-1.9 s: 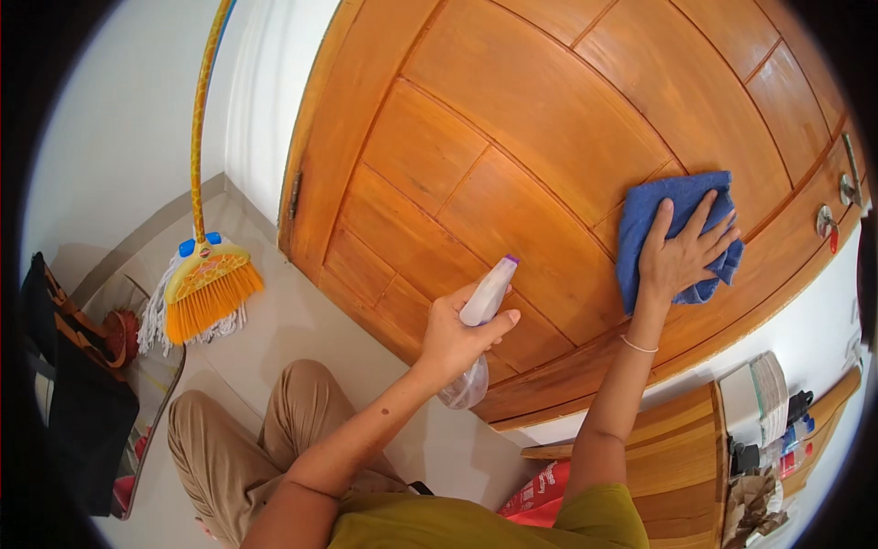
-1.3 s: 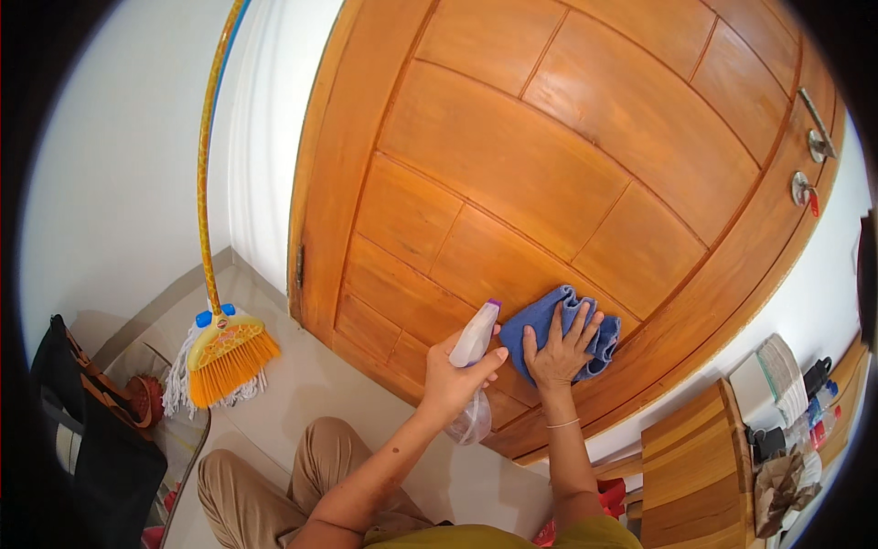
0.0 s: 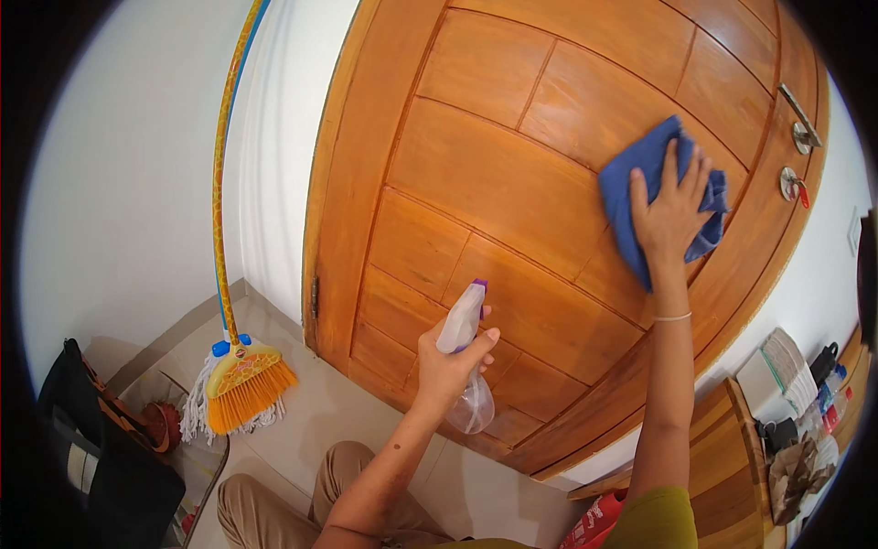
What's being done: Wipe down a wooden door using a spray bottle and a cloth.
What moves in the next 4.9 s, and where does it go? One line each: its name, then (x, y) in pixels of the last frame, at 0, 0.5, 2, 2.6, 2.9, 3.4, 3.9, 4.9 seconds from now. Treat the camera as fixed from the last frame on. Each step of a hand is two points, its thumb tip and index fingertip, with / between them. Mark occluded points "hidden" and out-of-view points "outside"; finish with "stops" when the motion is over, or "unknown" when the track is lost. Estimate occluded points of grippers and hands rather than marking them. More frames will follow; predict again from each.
blue cloth: (660, 200) (519, 229) (637, 225) (457, 144) (498, 179) (666, 173) (532, 68) (640, 136)
clear spray bottle with purple nozzle: (466, 357) (441, 325) (431, 301) (412, 289) (431, 304) (469, 286) (428, 271) (450, 294)
left hand: (495, 326)/(484, 303) (466, 291)/(457, 277) (462, 254)/(456, 247) (431, 247)/(424, 235) (459, 260)/(447, 242) (509, 247)/(500, 231) (457, 232)/(449, 221) (485, 253)/(473, 234)
right hand: (627, 175)/(662, 142) (484, 231)/(499, 189) (612, 194)/(651, 172) (418, 137)/(441, 97) (459, 176)/(478, 132) (639, 139)/(680, 118) (495, 45)/(530, 13) (607, 103)/(647, 78)

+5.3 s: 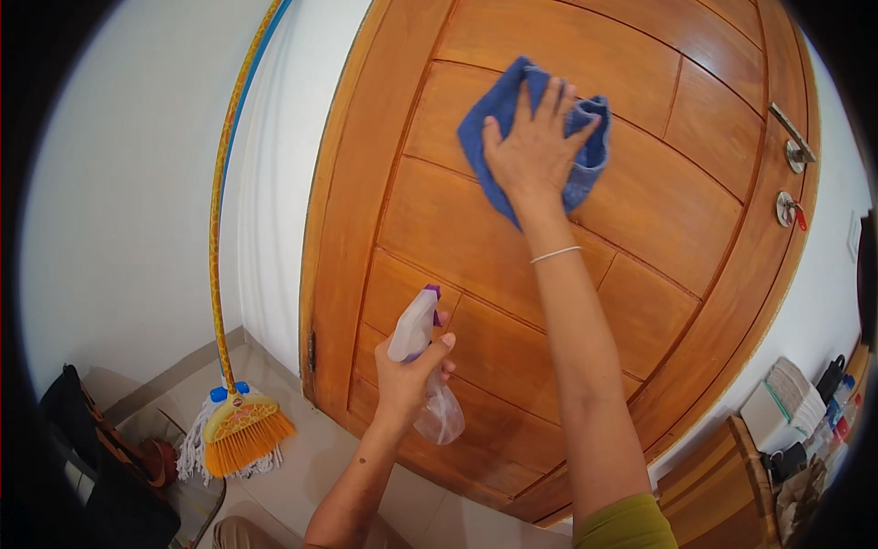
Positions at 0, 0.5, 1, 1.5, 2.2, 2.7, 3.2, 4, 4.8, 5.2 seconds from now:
blue cloth: (534, 141) (602, 225) (721, 262) (693, 367) (691, 384) (662, 418) (691, 378) (688, 370) (607, 448) (573, 354)
clear spray bottle with purple nozzle: (425, 365) (479, 393) (562, 419) (570, 448) (573, 453) (567, 471) (581, 467) (555, 476) (544, 470) (501, 454)
left hand: (450, 334)/(441, 314) (510, 366)/(495, 332) (595, 401)/(582, 365) (605, 434)/(597, 404) (602, 440)/(598, 419) (600, 459)/(595, 430) (612, 456)/(606, 435) (595, 461)/(590, 442) (581, 456)/(578, 438) (537, 429)/(532, 408)
right hand: (497, 116)/(531, 80) (581, 213)/(586, 174) (717, 241)/(737, 215) (684, 347)/(719, 329) (684, 365)/(721, 355) (654, 401)/(691, 388) (682, 360)/(719, 345) (682, 346)/(716, 329) (582, 440)/(612, 425) (546, 339)/(577, 314)

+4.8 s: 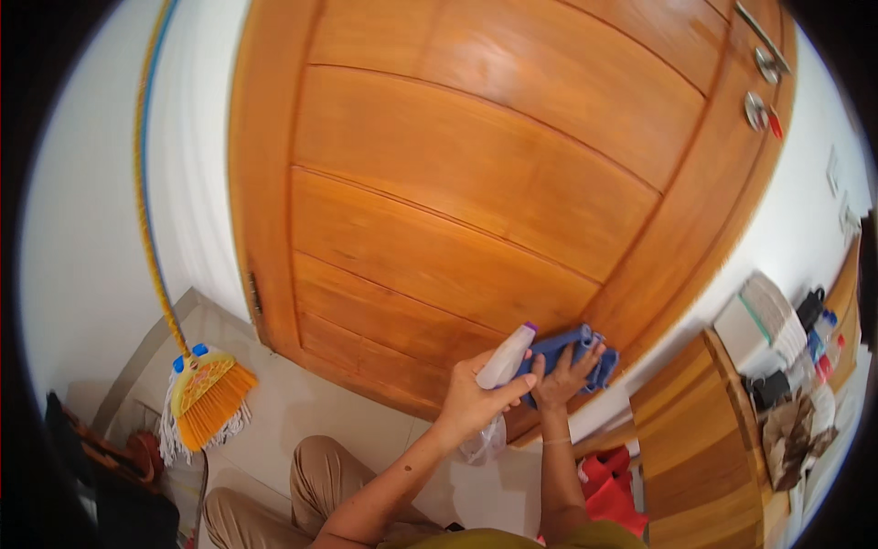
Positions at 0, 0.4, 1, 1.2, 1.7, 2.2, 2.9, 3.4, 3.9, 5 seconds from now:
blue cloth: (568, 364) (514, 255) (434, 305) (511, 298) (429, 181) (480, 251) (374, 137) (399, 218) (318, 90) (280, 248)
clear spray bottle with purple nozzle: (492, 394) (437, 377) (393, 368) (379, 368) (380, 359) (386, 374) (344, 346) (344, 356) (308, 350) (265, 340)
left hand: (533, 375)/(528, 354) (473, 344)/(468, 320) (417, 329)/(412, 301) (400, 325)/(399, 303) (398, 316)/(393, 296) (408, 327)/(404, 305) (355, 304)/(354, 284) (354, 309)/(353, 285) (313, 305)/(316, 286) (260, 306)/(260, 295)
right hand: (540, 355)/(572, 337) (480, 240)/(514, 210) (410, 324)/(403, 291) (486, 297)/(498, 264) (394, 169)/(422, 123) (447, 256)/(453, 214) (340, 130)/(358, 82) (369, 228)/(369, 183) (282, 88)/(300, 40) (260, 263)/(258, 230)

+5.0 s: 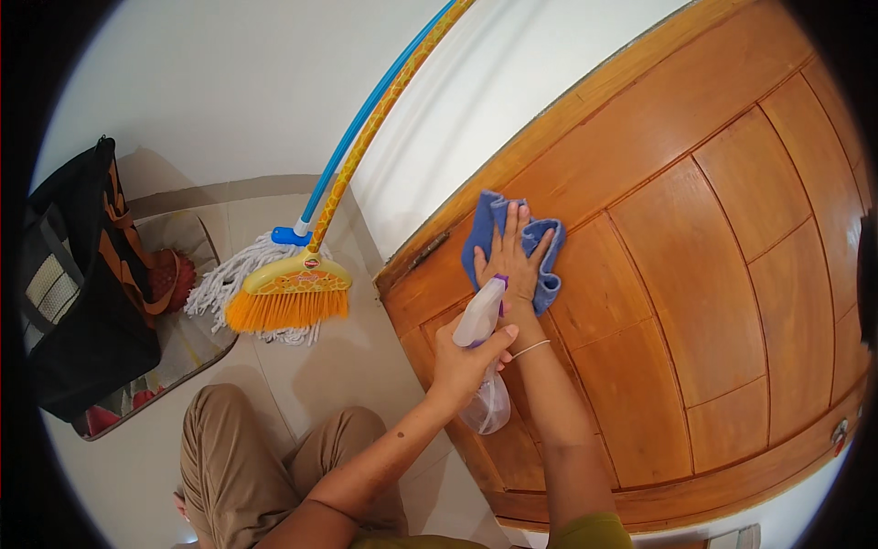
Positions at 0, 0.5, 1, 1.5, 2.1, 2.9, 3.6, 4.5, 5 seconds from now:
blue cloth: (512, 253) (453, 280) (537, 295) (599, 305) (469, 324) (738, 395) (694, 270) (733, 318) (684, 258)
clear spray bottle with purple nozzle: (481, 355) (475, 358) (517, 398) (534, 428) (491, 391) (550, 454) (549, 452) (557, 451) (581, 462)
left hand: (512, 328)/(503, 305) (506, 333)/(496, 310) (557, 367)/(548, 345) (580, 408)/(574, 376) (527, 365)/(519, 346) (600, 432)/(593, 407) (593, 433)/(585, 401) (595, 434)/(589, 405) (615, 453)/(614, 411)
right hand: (480, 246)/(503, 215) (440, 296)/(453, 262) (509, 303)/(526, 267) (570, 292)/(609, 266) (457, 341)/(472, 306) (726, 358)/(787, 377) (661, 249)/(720, 219) (714, 281)/(768, 279) (653, 236)/(709, 205)

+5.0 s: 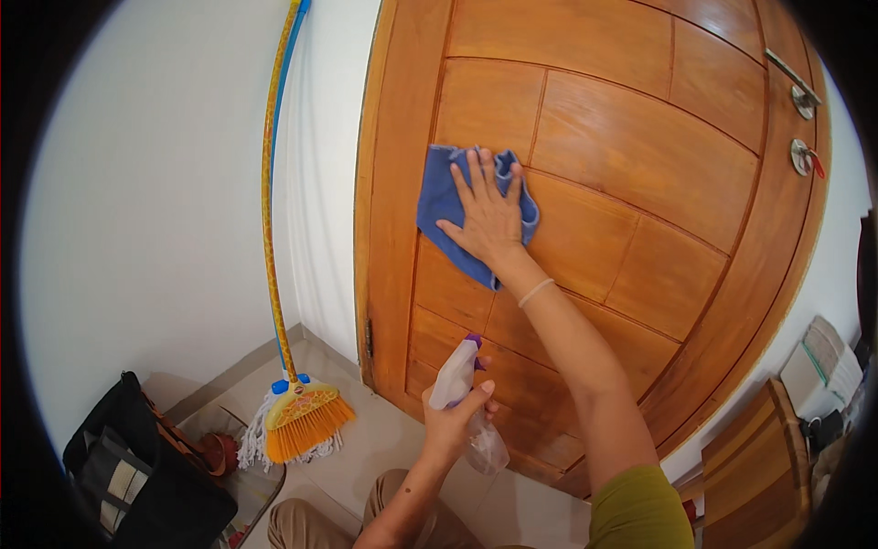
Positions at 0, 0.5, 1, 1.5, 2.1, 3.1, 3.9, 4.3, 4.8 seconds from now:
blue cloth: (476, 211) (636, 293) (587, 409) (484, 333) (469, 380) (471, 380) (665, 311) (651, 329) (655, 128)
clear spray bottle with purple nozzle: (468, 404) (495, 406) (495, 414) (461, 399) (446, 405) (464, 409) (497, 426) (501, 427) (484, 361)
left hand: (488, 382)/(476, 353) (516, 384)/(503, 354) (517, 395)/(499, 359) (477, 377)/(462, 352) (463, 382)/(448, 356) (484, 390)/(470, 367) (520, 405)/(506, 374) (524, 406)/(511, 371) (509, 342)/(490, 297)
right hand: (441, 221)/(458, 164) (598, 289)/(652, 247) (556, 406)/(599, 382) (457, 339)/(470, 306) (457, 394)/(450, 370) (456, 384)/(455, 361) (650, 298)/(672, 269) (633, 318)/(653, 288) (639, 100)/(659, 75)

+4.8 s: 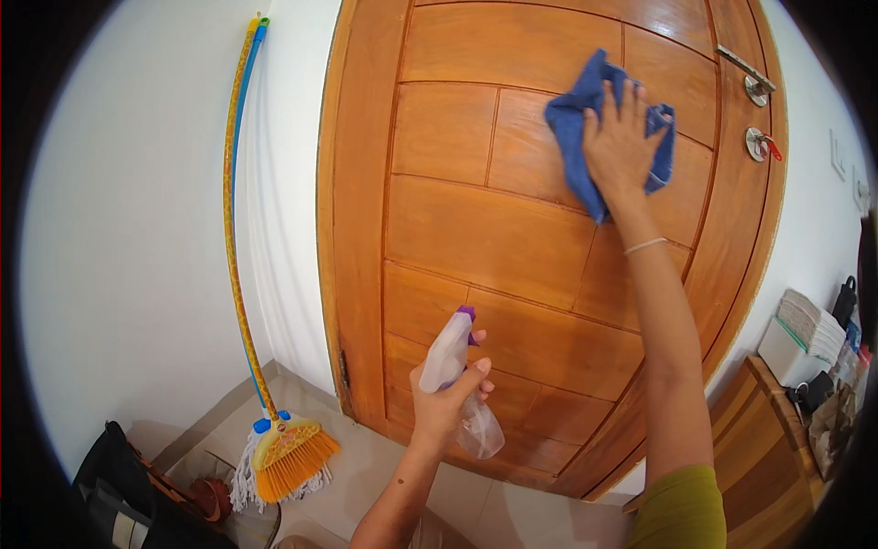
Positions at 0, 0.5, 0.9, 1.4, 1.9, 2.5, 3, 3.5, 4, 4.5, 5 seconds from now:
blue cloth: (608, 136) (442, 138) (591, 155) (516, 103) (625, 140) (494, 129) (650, 154) (508, 138) (683, 198) (721, 219) (691, 320)
clear spray bottle with purple nozzle: (460, 384) (437, 371) (458, 385) (446, 245) (475, 255) (450, 249) (490, 251) (489, 289) (541, 317) (617, 335) (599, 389)
left hand: (482, 364)/(458, 321) (458, 348)/(445, 320) (483, 364)/(462, 320) (475, 196)/(460, 184) (509, 193)/(499, 196) (481, 203)/(467, 201) (529, 196)/(512, 192) (520, 261)/(519, 241) (577, 288)/(574, 269) (651, 317)/(652, 295) (633, 374)/(631, 337)
right hand: (590, 110)/(609, 82) (417, 127)/(428, 95) (571, 136)/(586, 105) (492, 81)/(510, 52) (609, 114)/(629, 88) (465, 115)/(478, 84) (634, 126)/(649, 101) (481, 125)/(489, 93) (672, 180)/(679, 155) (708, 197)/(728, 174) (677, 310)/(696, 286)

